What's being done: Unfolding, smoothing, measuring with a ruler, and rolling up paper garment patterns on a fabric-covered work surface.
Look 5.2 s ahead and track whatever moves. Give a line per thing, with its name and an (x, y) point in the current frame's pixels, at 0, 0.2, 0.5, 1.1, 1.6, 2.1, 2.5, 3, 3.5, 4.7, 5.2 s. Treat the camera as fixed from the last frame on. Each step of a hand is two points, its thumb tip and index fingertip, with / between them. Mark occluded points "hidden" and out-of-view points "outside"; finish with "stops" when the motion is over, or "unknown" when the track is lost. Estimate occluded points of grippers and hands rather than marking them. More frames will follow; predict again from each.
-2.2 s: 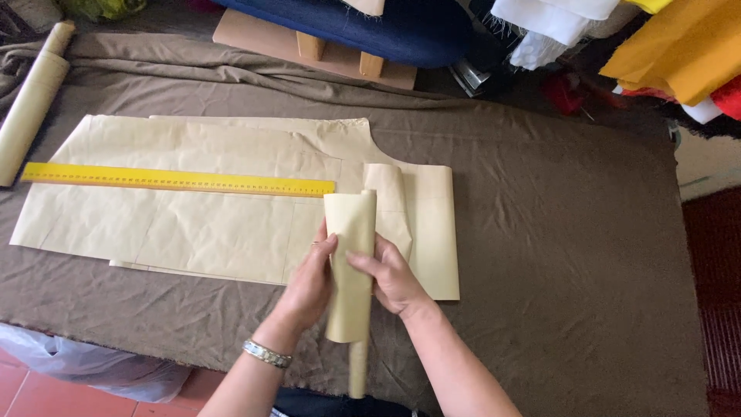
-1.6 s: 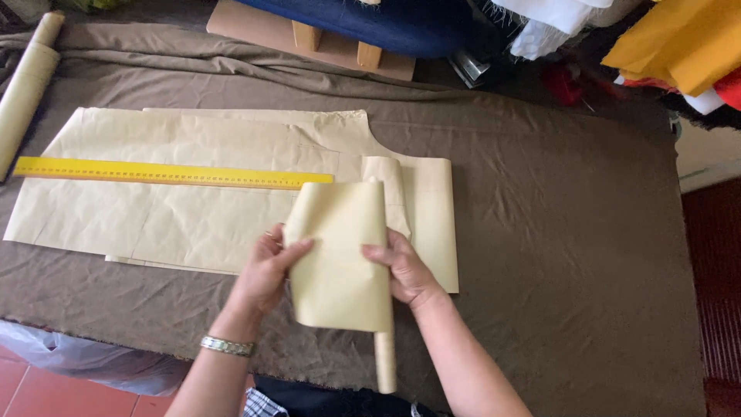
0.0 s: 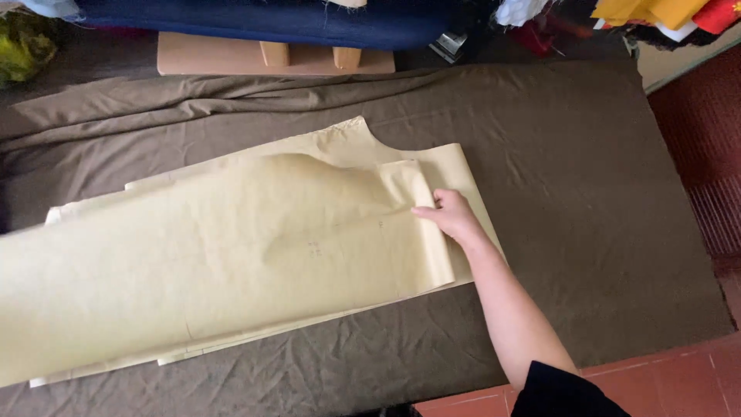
cream paper trouser pattern, narrow: (208, 266) (211, 262) (210, 265) (215, 257) (203, 267) (211, 267) (214, 264) (218, 258) (207, 267) (225, 259) (204, 270)
right hand: (415, 213)/(425, 209) (413, 215)/(432, 214) (406, 216)/(417, 218) (405, 215)/(413, 217) (400, 217)/(410, 217) (412, 213)/(422, 212) (419, 209)/(427, 202) (428, 221)/(436, 211) (431, 228)/(439, 223) (440, 242)/(448, 228) (339, 211)/(334, 189)

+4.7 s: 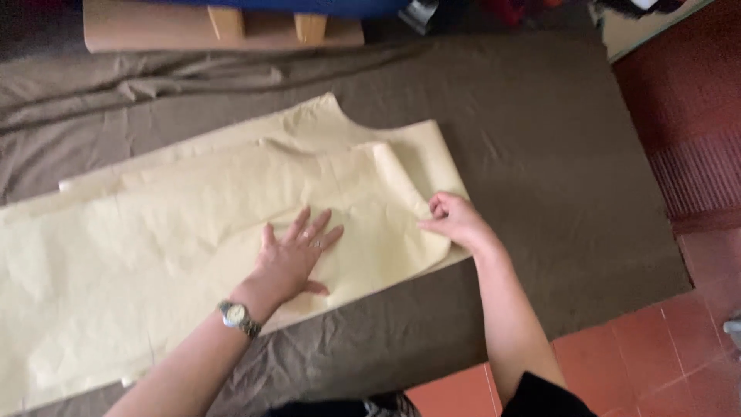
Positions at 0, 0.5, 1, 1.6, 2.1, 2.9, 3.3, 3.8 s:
cream paper trouser pattern, narrow: (191, 261) (167, 269) stops
left hand: (322, 295)/(339, 229) (328, 296)/(335, 230) (328, 293)/(339, 228) (324, 269)/(324, 238) (322, 266)/(323, 238) stops
right hand: (422, 227)/(429, 212) (315, 202)/(308, 178) (290, 188)/(277, 166) (281, 193)/(270, 162) (282, 194)/(271, 161) stops

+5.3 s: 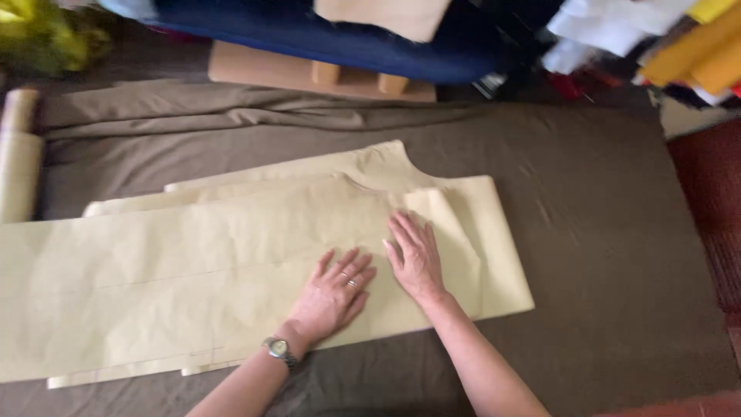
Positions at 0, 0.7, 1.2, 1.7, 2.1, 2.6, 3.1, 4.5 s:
cream paper trouser pattern, wide: (17, 164) (17, 164) (17, 164) (17, 164) (17, 164) (17, 164) hidden (283, 248)
left hand: (367, 296)/(376, 271) (377, 302)/(380, 264) (375, 301)/(380, 264) (374, 301)/(379, 265) (373, 301)/(379, 265) (373, 302)/(377, 265) (344, 266)/(344, 260) (281, 235)/(282, 233)
right hand: (386, 243)/(387, 220) (411, 245)/(416, 220) (412, 244)/(418, 219) (412, 245)/(417, 220) (411, 246)/(416, 221) (396, 251)/(397, 227) (368, 250)/(368, 225) (327, 264)/(323, 242)

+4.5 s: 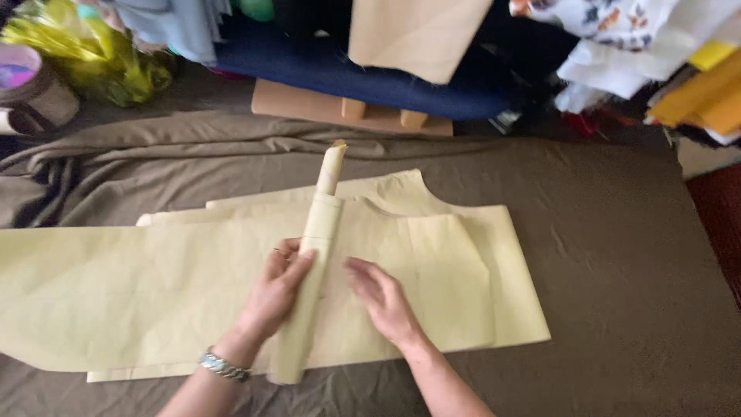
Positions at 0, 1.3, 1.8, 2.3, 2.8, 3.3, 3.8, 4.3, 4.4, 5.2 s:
cream paper trouser pattern, wide: (310, 266) (319, 306) (317, 292) (271, 287) (259, 292) (273, 295) (231, 294) (212, 289) (229, 297) (279, 300)
left hand: (311, 253)/(311, 251) (304, 289)/(289, 278) (248, 282)/(234, 270) (102, 287)/(103, 282) (58, 290)/(49, 270) outside/(11, 275) outside outside outside (352, 329)/(358, 274)
right hand: (351, 283)/(348, 262) (370, 294)/(363, 278) (412, 280)/(417, 263) (448, 273)/(450, 263) (455, 273)/(459, 265) (492, 265)/(502, 257) (485, 261)/(491, 257) (442, 267)/(456, 266) (440, 270)/(454, 272) (441, 271)/(459, 260)

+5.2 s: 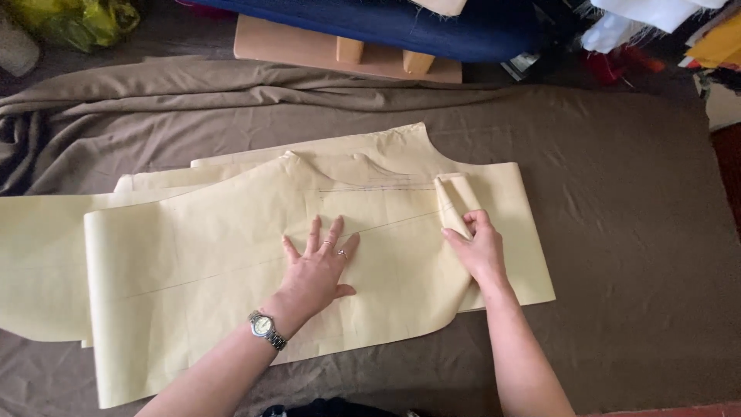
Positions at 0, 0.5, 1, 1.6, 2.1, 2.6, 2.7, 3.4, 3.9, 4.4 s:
cream paper trouser pattern, wide: (272, 266) (282, 274) (276, 277) (284, 274) (289, 267) (288, 274) (289, 276) (288, 281) (286, 280) (295, 289)
left hand: (350, 295)/(355, 239) (351, 295)/(357, 239) (351, 299)/(357, 240) (353, 293)/(352, 232) (274, 169)/(260, 152) (297, 178)/(254, 179) (270, 197)/(273, 212) (282, 194)/(288, 193) (304, 225)/(314, 156) (294, 222)/(287, 168)
right hand: (443, 234)/(462, 222) (450, 246)/(460, 236) (474, 258)/(485, 247) (360, 244)/(358, 210) (343, 250)/(356, 210) stops

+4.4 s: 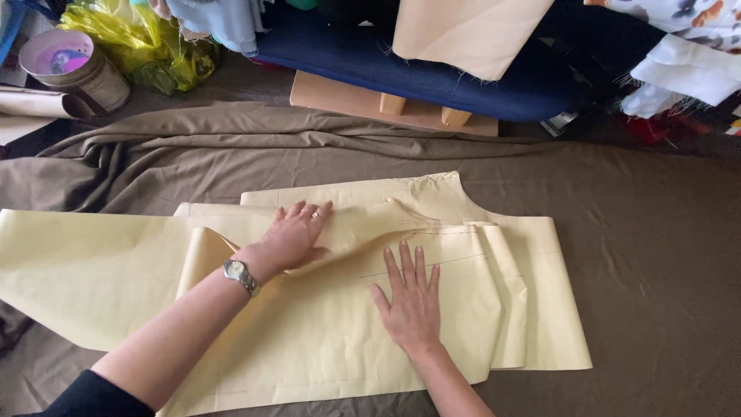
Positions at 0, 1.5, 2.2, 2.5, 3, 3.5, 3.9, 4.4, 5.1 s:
cream paper trouser pattern, wide: (324, 319) (321, 317) (317, 311) (320, 311) (315, 314) (328, 302) stops
yellow ruler: hidden hidden hidden hidden hidden (302, 126) (297, 280) (228, 270) (206, 344)
left hand: (329, 253)/(327, 201) (329, 236)/(318, 236) (322, 241)/(328, 245) (306, 235)/(323, 233) (306, 237)/(318, 235) (276, 153)/(253, 144) (290, 292)/(291, 270) (207, 268)/(221, 247) outside/(216, 406)
right hand: (372, 287)/(388, 250) (374, 286)/(388, 253) (375, 284)/(391, 252) (375, 285)/(389, 253) (374, 285)/(389, 253) (375, 287)/(392, 249) (377, 284)/(393, 248) (381, 282)/(398, 247) (420, 296)/(408, 259)

